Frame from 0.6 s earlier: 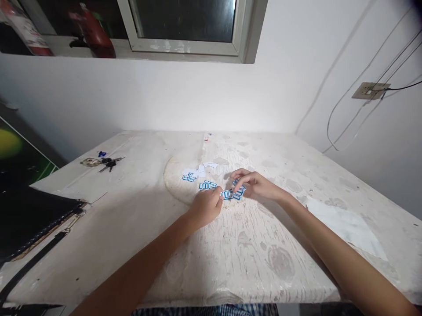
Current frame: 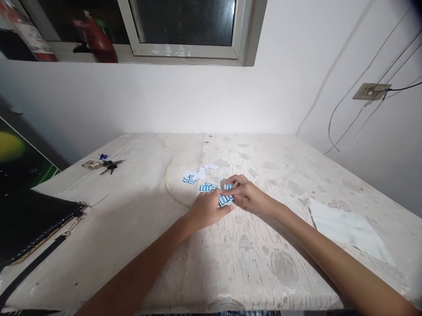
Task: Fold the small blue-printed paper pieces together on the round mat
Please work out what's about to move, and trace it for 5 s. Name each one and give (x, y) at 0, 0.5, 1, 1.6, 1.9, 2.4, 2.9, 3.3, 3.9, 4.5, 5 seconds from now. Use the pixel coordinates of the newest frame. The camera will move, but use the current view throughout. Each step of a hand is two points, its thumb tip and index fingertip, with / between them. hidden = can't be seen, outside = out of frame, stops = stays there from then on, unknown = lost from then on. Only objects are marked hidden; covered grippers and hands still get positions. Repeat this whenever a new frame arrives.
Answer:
blue-printed paper piece: (211, 167) (211, 167) (211, 167) (211, 167) (211, 167) (211, 167) (205, 167) (213, 164) (233, 186) (227, 192) (226, 192)
left hand: (229, 206)/(221, 203) (221, 198)/(222, 199) (221, 200)/(222, 200) (224, 202)/(223, 204) (223, 200)/(222, 203) (221, 202)/(221, 206) (219, 204)/(222, 205) (219, 203)/(221, 205) (222, 199)/(221, 199) (217, 200)/(221, 202) (217, 199)/(221, 200)
right hand: (236, 194)/(220, 197) (241, 188)/(228, 188) (234, 193)/(231, 193) (234, 202)/(229, 196) (235, 201)/(227, 200) (235, 180)/(231, 178) (208, 171)/(205, 168) (215, 167)/(214, 167) (233, 184)/(230, 187) (230, 206)/(226, 207) (230, 202)/(224, 199)

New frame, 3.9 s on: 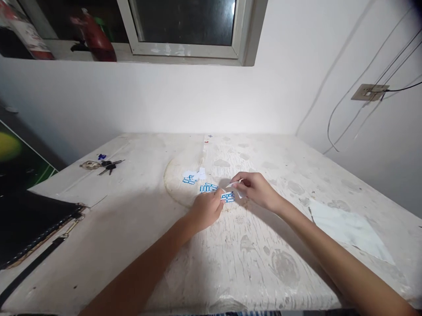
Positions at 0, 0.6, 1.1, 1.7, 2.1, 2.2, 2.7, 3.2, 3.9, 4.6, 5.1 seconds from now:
blue-printed paper piece: (235, 187) (228, 193) (227, 193) (232, 191) (238, 186) (237, 185) (230, 190) hidden hidden hidden hidden
right hand: (234, 184)/(231, 188) (231, 207)/(227, 207) (231, 203)/(224, 200) (241, 198)/(228, 187) (244, 190)/(240, 195) (245, 191)/(239, 196) (238, 194)/(230, 194) (233, 198)/(226, 188) (233, 200)/(225, 193) (214, 189)/(213, 185) unknown

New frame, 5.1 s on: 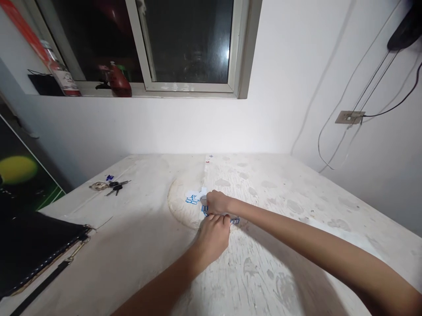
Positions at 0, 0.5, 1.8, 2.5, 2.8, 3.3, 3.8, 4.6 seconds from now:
stack of blue-printed paper pieces: (235, 221) (233, 220) (219, 210) (220, 212) (222, 215) stops
blue-printed paper piece: (206, 208) (201, 209) (233, 203) (232, 214) (229, 224) (235, 215) (230, 220) (233, 222)
left hand: (225, 225)/(227, 225) (226, 224)/(229, 220) (214, 212)/(213, 217) (216, 214)/(215, 218) (223, 225)/(216, 221) (218, 217)/(216, 219) (228, 229)/(218, 222) (222, 217)/(217, 220)

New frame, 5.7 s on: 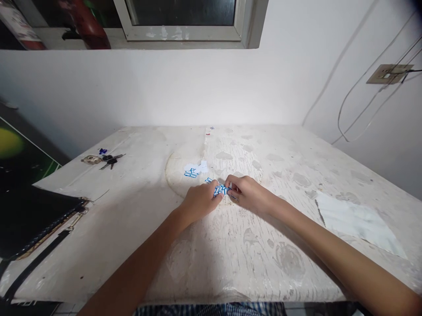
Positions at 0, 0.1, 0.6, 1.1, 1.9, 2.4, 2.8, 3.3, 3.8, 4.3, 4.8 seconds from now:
left hand: (222, 193)/(216, 196) (223, 189)/(216, 196) (223, 198)/(216, 195) (223, 193)/(219, 195) (225, 199)/(219, 198) (222, 197)/(213, 204) (225, 198)/(215, 195) (220, 193)/(215, 197) (215, 185)/(211, 190) (216, 188)/(211, 194) (223, 200)/(212, 195)
right hand: (233, 192)/(228, 192) (233, 192)/(227, 191) (235, 192)/(230, 196) (234, 192)/(226, 194) (236, 197)/(232, 199) (235, 196)/(231, 199) (234, 196)/(229, 198) (240, 184)/(233, 180) (242, 190)/(234, 186) (244, 186)/(241, 184) (226, 191)/(225, 193)

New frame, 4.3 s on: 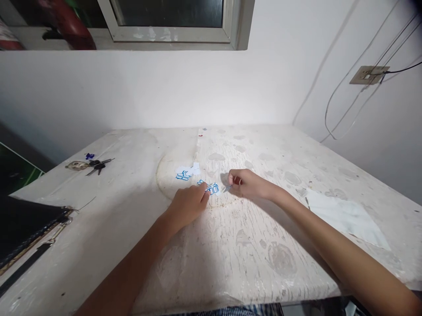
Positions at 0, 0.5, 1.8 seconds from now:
blue-printed paper piece: (226, 188) hidden (221, 177)
left hand: (208, 191)/(203, 197) (215, 203)/(205, 198) (202, 188)/(199, 191)
right hand: (236, 187)/(233, 186) (218, 194)/(217, 195) (228, 181)/(229, 181)

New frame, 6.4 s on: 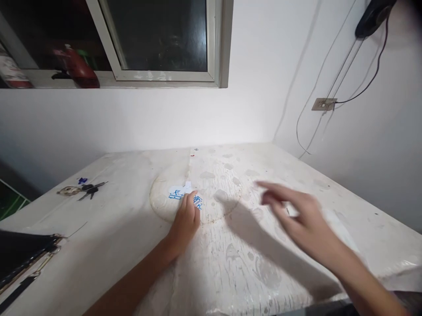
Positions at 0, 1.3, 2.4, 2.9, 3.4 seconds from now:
stack of blue-printed paper pieces: (198, 202) (197, 212) (203, 221) (190, 204) (183, 201)
left hand: (193, 207)/(198, 192) (202, 213)/(203, 209) (200, 225)/(206, 213) (192, 209)/(193, 201) (184, 205)/(184, 199)

